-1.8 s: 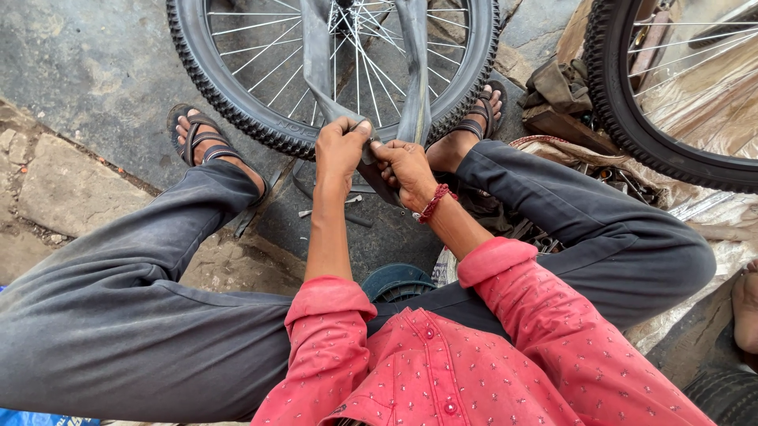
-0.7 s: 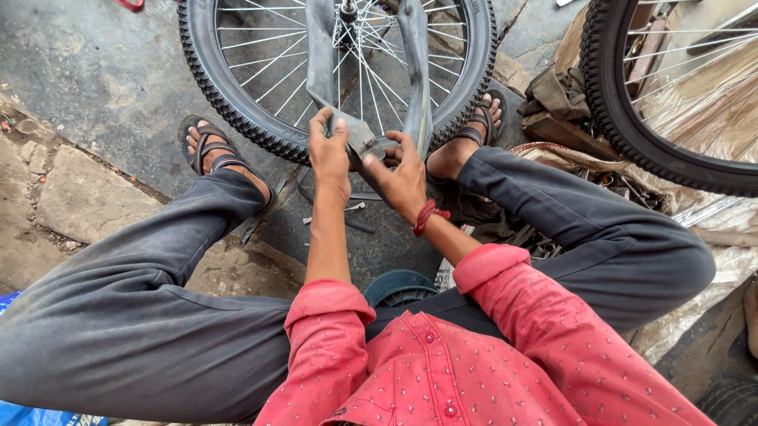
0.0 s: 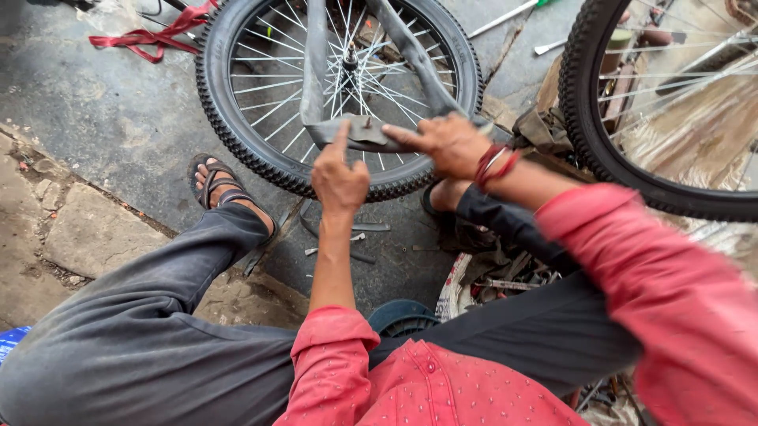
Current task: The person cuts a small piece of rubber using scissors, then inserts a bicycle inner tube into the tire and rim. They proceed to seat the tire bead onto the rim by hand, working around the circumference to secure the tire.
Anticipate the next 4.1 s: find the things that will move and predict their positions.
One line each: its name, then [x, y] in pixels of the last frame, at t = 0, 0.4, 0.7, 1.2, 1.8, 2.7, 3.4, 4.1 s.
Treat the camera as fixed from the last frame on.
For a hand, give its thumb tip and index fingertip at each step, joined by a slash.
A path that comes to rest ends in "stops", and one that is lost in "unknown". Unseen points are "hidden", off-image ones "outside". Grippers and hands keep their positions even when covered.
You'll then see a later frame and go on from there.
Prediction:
gray rubber inner tube: [365, 135] [393, 156] [399, 169] [392, 166] [354, 134] [349, 138] [371, 143] [341, 163]
spoked bicycle wheel with black tire: [346, 69] [346, 69] [354, 72] [349, 114] [351, 125] [346, 114] [348, 115] [347, 96]
left hand: [349, 161]/[343, 123] [356, 160]/[352, 125] [241, 88]/[234, 67] [323, 97]/[315, 101] [246, 97]/[244, 108] [249, 96]/[253, 100] [266, 139]/[267, 144] [298, 160]/[315, 148]
right hand: [434, 151]/[386, 126] [442, 130]/[413, 141] [443, 158]/[417, 151] [445, 173]/[418, 164] [450, 149]/[425, 145] [447, 156]/[420, 149] [468, 138]/[432, 128] [396, 184]/[363, 169]

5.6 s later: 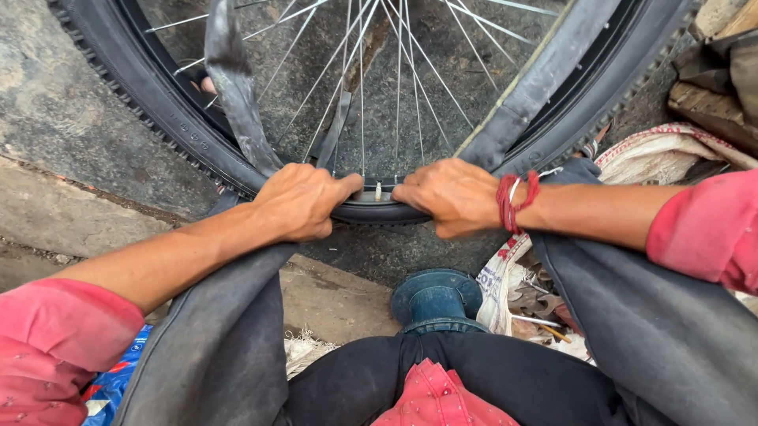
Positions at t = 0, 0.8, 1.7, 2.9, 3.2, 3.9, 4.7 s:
gray rubber inner tube: [377, 195] [277, 111] [277, 126] [278, 130] [278, 128] [283, 130] [273, 132]
spoked bicycle wheel with black tire: [379, 30] [384, 21] [389, 38] [398, 42] [395, 35] [399, 43] [392, 35]
left hand: [324, 217]/[348, 187] [347, 232]/[365, 201] [432, 197]/[412, 170] [421, 203]/[409, 173] [423, 199]/[404, 178] [424, 195]/[406, 180] [422, 193]/[401, 184]
right hand: [435, 220]/[405, 197] [490, 208]/[444, 180] [473, 252]/[444, 200] [466, 224]/[463, 201] [473, 222]/[475, 205] [468, 220]/[460, 205] [466, 226]/[461, 212]

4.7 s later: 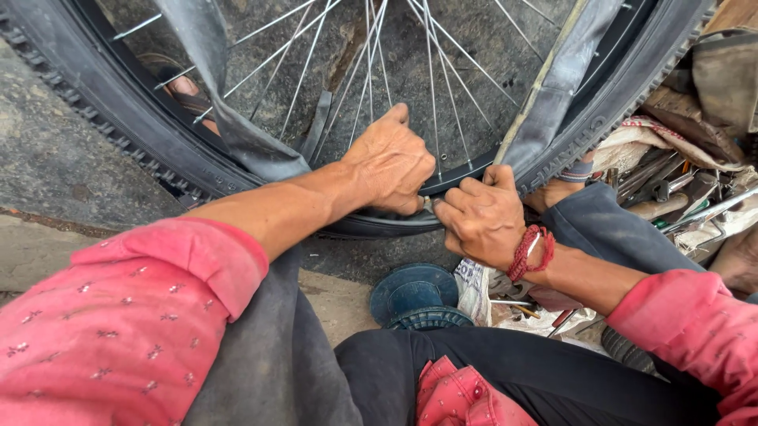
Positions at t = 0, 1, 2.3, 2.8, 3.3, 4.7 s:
gray rubber inner tube: [243, 136] [245, 135] [227, 133] [235, 142] [201, 122] [186, 106]
left hand: [409, 196]/[387, 187] [407, 182]/[402, 180] [427, 207]/[405, 184] [426, 216]/[400, 192] [428, 211]/[402, 191] [413, 208]/[383, 183]
right hand: [453, 227]/[449, 214] [458, 199]/[454, 188] [448, 244]/[448, 214] [461, 275]/[447, 234] [676, 208]/[699, 192] [436, 179]/[444, 170]

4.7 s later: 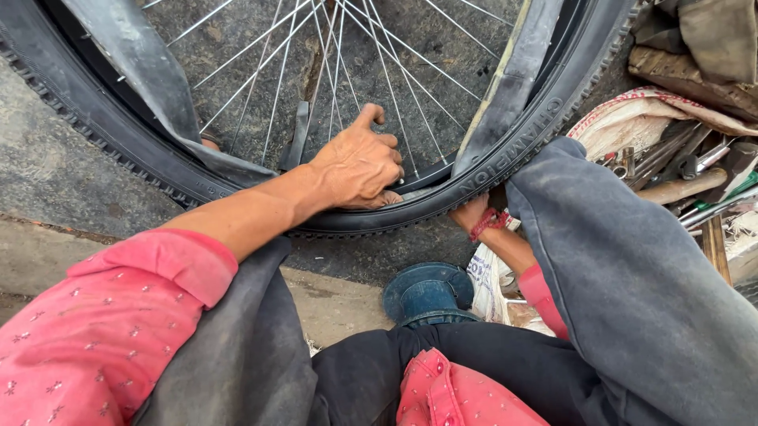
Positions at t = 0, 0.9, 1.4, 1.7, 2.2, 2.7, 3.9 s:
gray rubber inner tube: [178, 124] [180, 119] [175, 116] [177, 116] [171, 112] stops
spoked bicycle wheel with black tire: [332, 30] [326, 23] [330, 26] [325, 27] [318, 27] stops
left hand: [400, 201]/[370, 180] [413, 202]/[386, 175] [415, 182]/[426, 162] [415, 175]/[424, 164] [399, 176]/[397, 173] [386, 175]/[400, 165] [382, 178]/[389, 179]
right hand: [428, 173]/[436, 163] [426, 220]/[432, 220] [431, 184]/[437, 182] [426, 174]/[442, 172] [452, 227]/[461, 231] [433, 223]/[441, 217] [428, 224]/[434, 219]

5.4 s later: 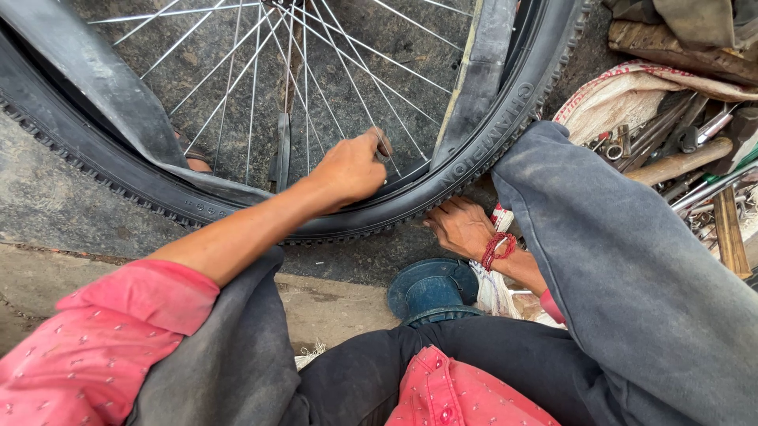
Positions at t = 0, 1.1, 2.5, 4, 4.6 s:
gray rubber inner tube: [148, 128] [148, 130] [147, 128] [131, 111] [133, 104]
spoked bicycle wheel with black tire: [284, 30] [282, 33] [287, 27] [290, 23] [286, 10]
left hand: [376, 168]/[385, 152] [408, 185]/[407, 179] [389, 175]/[369, 177] [375, 162]/[366, 168] [370, 170]/[375, 150]
right hand: [428, 224]/[430, 215] [409, 201]/[434, 183] [417, 229]/[418, 224] [384, 202]/[376, 189] [377, 198]/[370, 186]

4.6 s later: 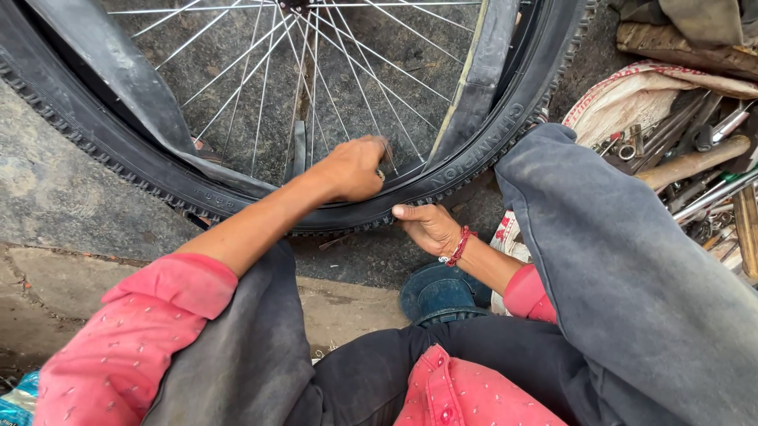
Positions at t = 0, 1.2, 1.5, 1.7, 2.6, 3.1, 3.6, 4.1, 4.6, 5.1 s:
gray rubber inner tube: [160, 116] [162, 116] [159, 115] [160, 116] [414, 138] [308, 164] [353, 162] [374, 182] [308, 164] [467, 79]
spoked bicycle wheel with black tire: [298, 26] [293, 29] [293, 24] [293, 25] [294, 0] outside outside outside outside outside
left hand: [379, 174]/[384, 156] [380, 174]/[381, 137] [376, 174]/[385, 137] [376, 177]/[383, 140] [264, 166]/[266, 155] [254, 250]/[254, 156] [232, 227]/[258, 155] [233, 230]/[255, 153] [238, 223]/[250, 169] [257, 224]/[258, 209]
right hand: [386, 202]/[379, 190] [387, 203]/[384, 193] [387, 204]/[384, 193] [385, 203]/[380, 191] [565, 186]/[559, 170] [396, 145]/[354, 126] [463, 147]/[447, 127] [522, 166]/[476, 134] [381, 168]/[347, 153] [400, 216]/[340, 192]

